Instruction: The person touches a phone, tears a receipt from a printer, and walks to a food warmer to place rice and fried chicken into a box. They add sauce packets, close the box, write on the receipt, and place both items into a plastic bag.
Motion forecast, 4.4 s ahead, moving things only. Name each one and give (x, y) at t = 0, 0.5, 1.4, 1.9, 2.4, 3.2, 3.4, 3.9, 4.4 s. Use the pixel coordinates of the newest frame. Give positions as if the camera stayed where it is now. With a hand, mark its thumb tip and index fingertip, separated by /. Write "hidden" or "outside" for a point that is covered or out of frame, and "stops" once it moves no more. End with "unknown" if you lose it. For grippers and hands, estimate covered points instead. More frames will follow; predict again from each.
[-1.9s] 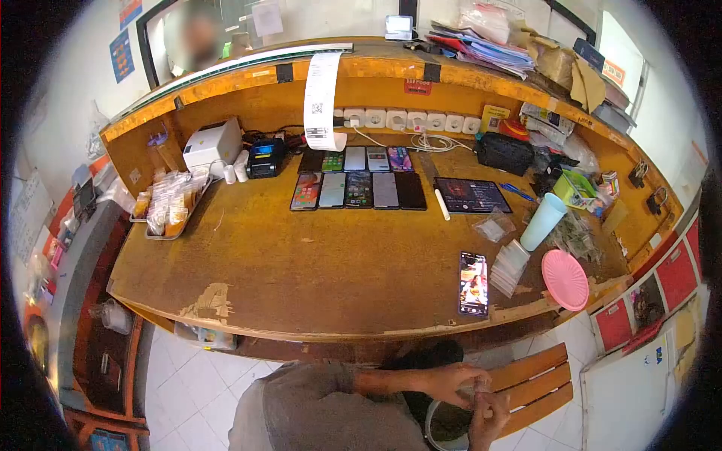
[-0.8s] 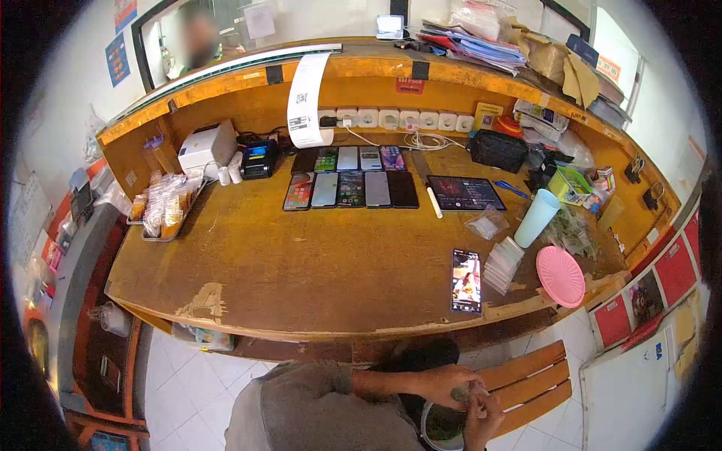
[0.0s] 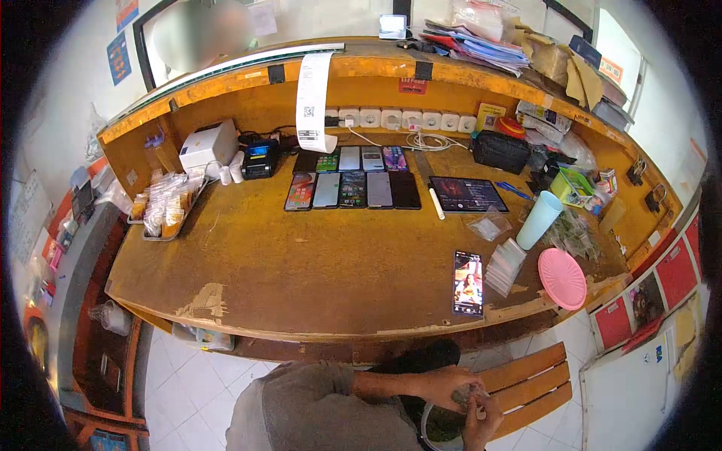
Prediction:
small clear plastic zip bag: (467, 395) (467, 395) (468, 395) (469, 396) (470, 396) (470, 397) (464, 383) (395, 304) (389, 286)
left hand: (460, 410)/(480, 389) (461, 412)/(482, 388) (462, 413)/(484, 389) (462, 414)/(481, 388) (463, 412)/(484, 386) (467, 414)/(493, 381) (459, 398)/(485, 356) (346, 208)/(354, 190) (365, 154)/(371, 152)
right hand: (476, 397)/(478, 393) (475, 398)/(477, 395) (476, 398)/(480, 395) (476, 399)/(479, 396) (477, 398)/(480, 395) (478, 399)/(480, 396) (479, 395)/(480, 394) (420, 311)/(420, 305) (403, 292)/(405, 286)

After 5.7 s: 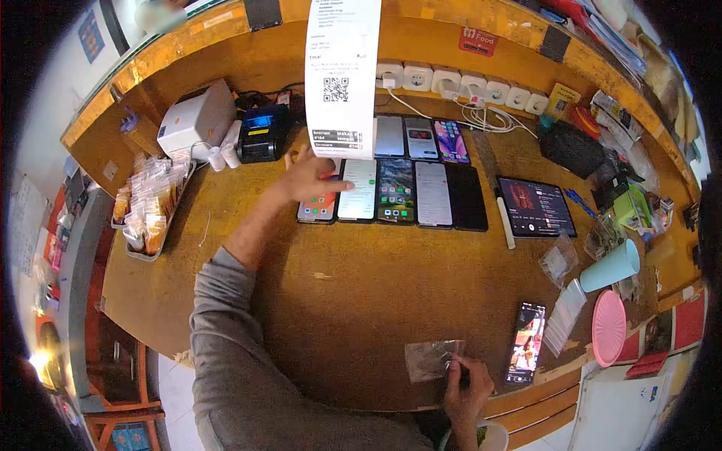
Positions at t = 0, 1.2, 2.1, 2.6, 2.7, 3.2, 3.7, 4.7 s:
left hand: (346, 191)/(338, 154) (378, 157)/(388, 147) (380, 189)/(397, 193) (374, 192)/(403, 181) (375, 176)/(396, 162) (374, 145)/(384, 136) (383, 147)/(384, 139) (371, 134)/(376, 136)

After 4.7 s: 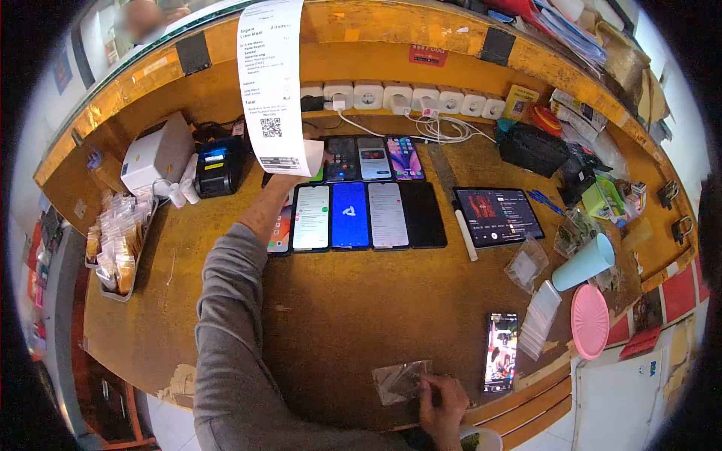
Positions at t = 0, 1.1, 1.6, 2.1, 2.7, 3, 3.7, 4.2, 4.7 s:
white receipt with QR code: hidden (197, 162) (197, 162) (213, 150) (206, 141) (203, 145) (199, 143) (194, 137) (194, 138)
left hand: (323, 160)/(328, 161) (352, 352)/(365, 326) (239, 199)/(233, 176) (213, 166)/(203, 144) (200, 141)/(201, 141) (198, 140)/(199, 138) (194, 138)/(195, 134) (196, 133)/(194, 130) (198, 132)/(197, 128)

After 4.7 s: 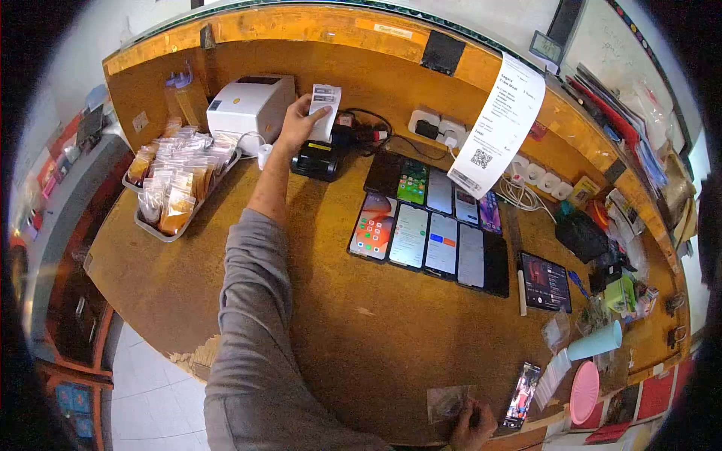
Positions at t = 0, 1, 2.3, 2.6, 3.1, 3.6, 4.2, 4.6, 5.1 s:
small clear plastic zip bag: (450, 403) (451, 402) (451, 385) (461, 370) (455, 368) stops
white receipt with QR code: (324, 112) (321, 115) (316, 111) (313, 136) outside (429, 428) (422, 425) (429, 425) outside
left hand: (329, 108)/(326, 103) (329, 107)/(326, 101) (305, 96)/(303, 104) (302, 136)/(294, 155) outside (419, 339)/(442, 318) outside/(414, 443) (377, 446)/(402, 442) outside/(388, 422)
right hand: (470, 401)/(470, 401) (470, 404)/(471, 400) (480, 410)/(484, 407) (491, 394)/(507, 383) outside/(451, 425) outside/(383, 450) outside outside outside/(390, 444)

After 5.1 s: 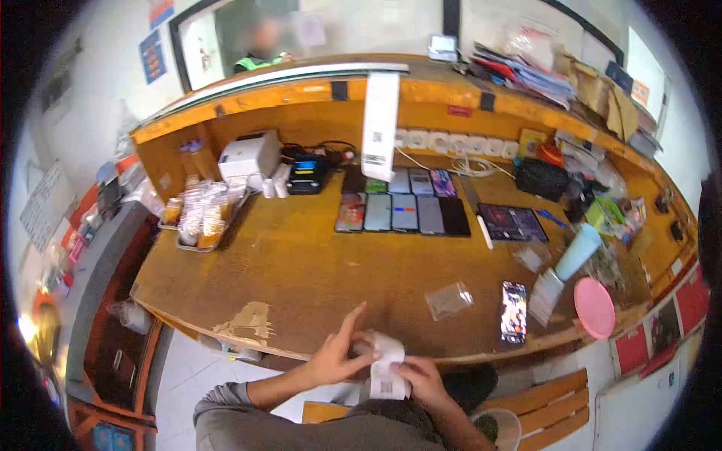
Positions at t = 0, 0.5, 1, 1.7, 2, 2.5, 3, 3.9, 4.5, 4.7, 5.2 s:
white receipt with QR code: (386, 361) (308, 211) (246, 57) (245, 64) (246, 66) (251, 63) (255, 57) (254, 57) (250, 61) (244, 65) (236, 61)
short white receipt slip: (397, 386) (397, 300) (401, 309) stops
left hand: (377, 356)/(371, 318) (309, 225)/(301, 186) (243, 54)/(223, 43) (249, 72)/(238, 50) (248, 72)/(238, 50) (251, 71)/(243, 46) (257, 59)/(244, 40) (256, 55)/(241, 35) (250, 61)/(235, 45) (245, 64)/(225, 50) (245, 65)/(222, 50)
right hand: (397, 360)/(389, 358) (397, 317)/(397, 288) (402, 326)/(403, 300) (409, 322)/(411, 299) stops

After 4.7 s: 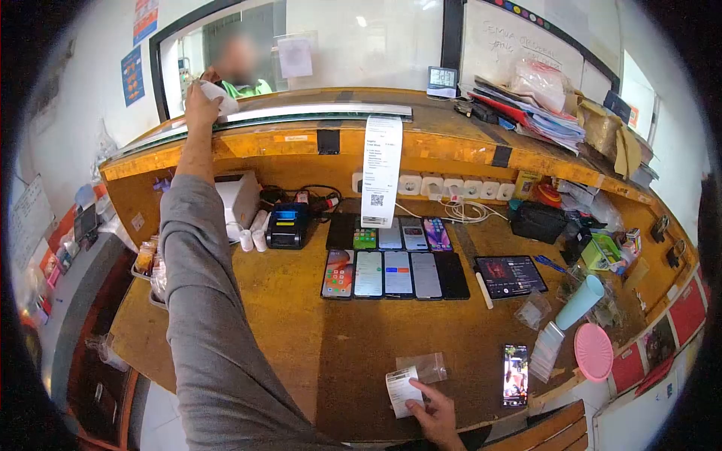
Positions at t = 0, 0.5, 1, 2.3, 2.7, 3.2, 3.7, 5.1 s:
short white receipt slip: (404, 391) (403, 390) (410, 389) (416, 415) (375, 425) (314, 416) (272, 350) hidden
left hand: (220, 97)/(199, 79) (221, 97)/(196, 78) (226, 96)/(211, 80) (419, 417)/(410, 415) (376, 427)/(371, 417) (307, 409)/(302, 403) (262, 345)/(276, 358) unknown
right hand: (407, 404)/(410, 382) (408, 403)/(412, 381) (412, 403)/(416, 381) (623, 403)/(636, 384) (625, 417)/(640, 398) unknown

